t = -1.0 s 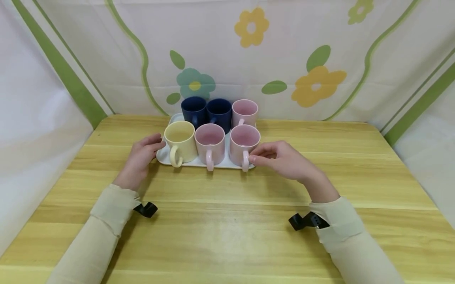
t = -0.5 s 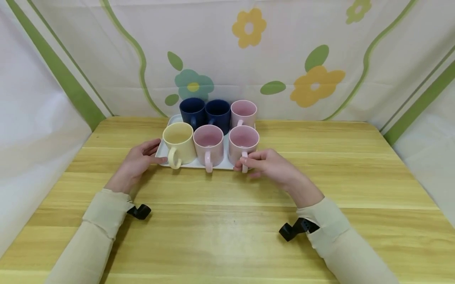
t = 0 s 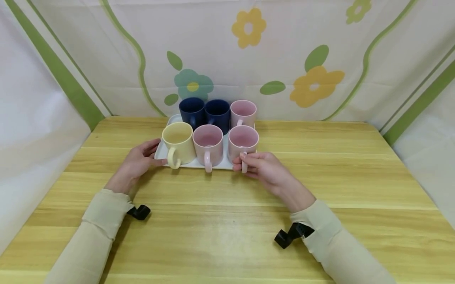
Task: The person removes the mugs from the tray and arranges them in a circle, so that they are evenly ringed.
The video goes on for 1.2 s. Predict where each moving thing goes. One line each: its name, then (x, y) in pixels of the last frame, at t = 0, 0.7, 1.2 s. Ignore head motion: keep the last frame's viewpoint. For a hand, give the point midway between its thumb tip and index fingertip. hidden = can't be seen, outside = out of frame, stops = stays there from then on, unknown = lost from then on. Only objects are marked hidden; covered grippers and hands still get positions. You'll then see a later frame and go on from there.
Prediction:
right hand: (236, 159) (239, 159) (247, 155)

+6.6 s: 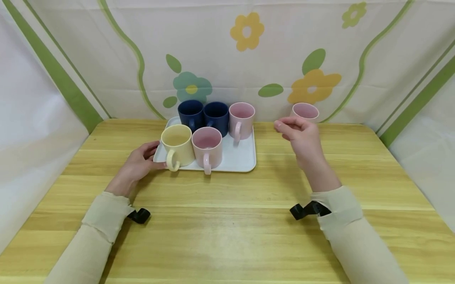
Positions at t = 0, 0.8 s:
right hand: (277, 122) (224, 154)

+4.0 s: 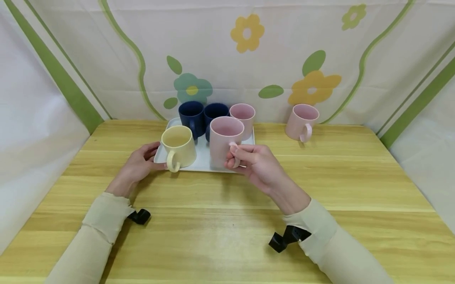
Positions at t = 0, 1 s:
pink mug: (226, 140) (274, 119)
right hand: (230, 153) (254, 131)

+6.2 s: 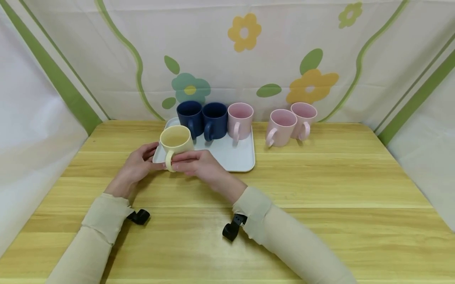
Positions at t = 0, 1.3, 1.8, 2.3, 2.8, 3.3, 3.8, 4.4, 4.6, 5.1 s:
yellow mug: (177, 145) (181, 145) (188, 146) (201, 144) (223, 145) (254, 143) (287, 146) (320, 146) (326, 144) (328, 141)
right hand: (169, 163) (173, 159) (189, 155) (208, 155) (238, 160) (273, 160) (311, 162) (346, 163) (352, 160) (353, 154)

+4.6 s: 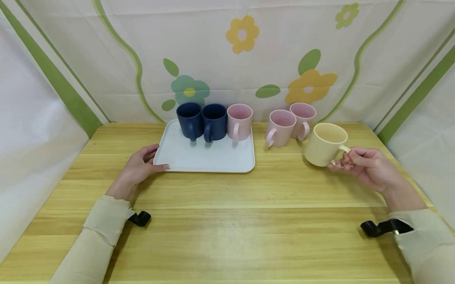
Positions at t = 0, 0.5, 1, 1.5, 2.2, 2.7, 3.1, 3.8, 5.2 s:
yellow mug: (325, 144) (327, 141) (328, 137) (329, 133) (325, 131) stops
right hand: (351, 160) (352, 154) (351, 148) (351, 139) (347, 134) (345, 133) (348, 128) (329, 106) (241, 133)

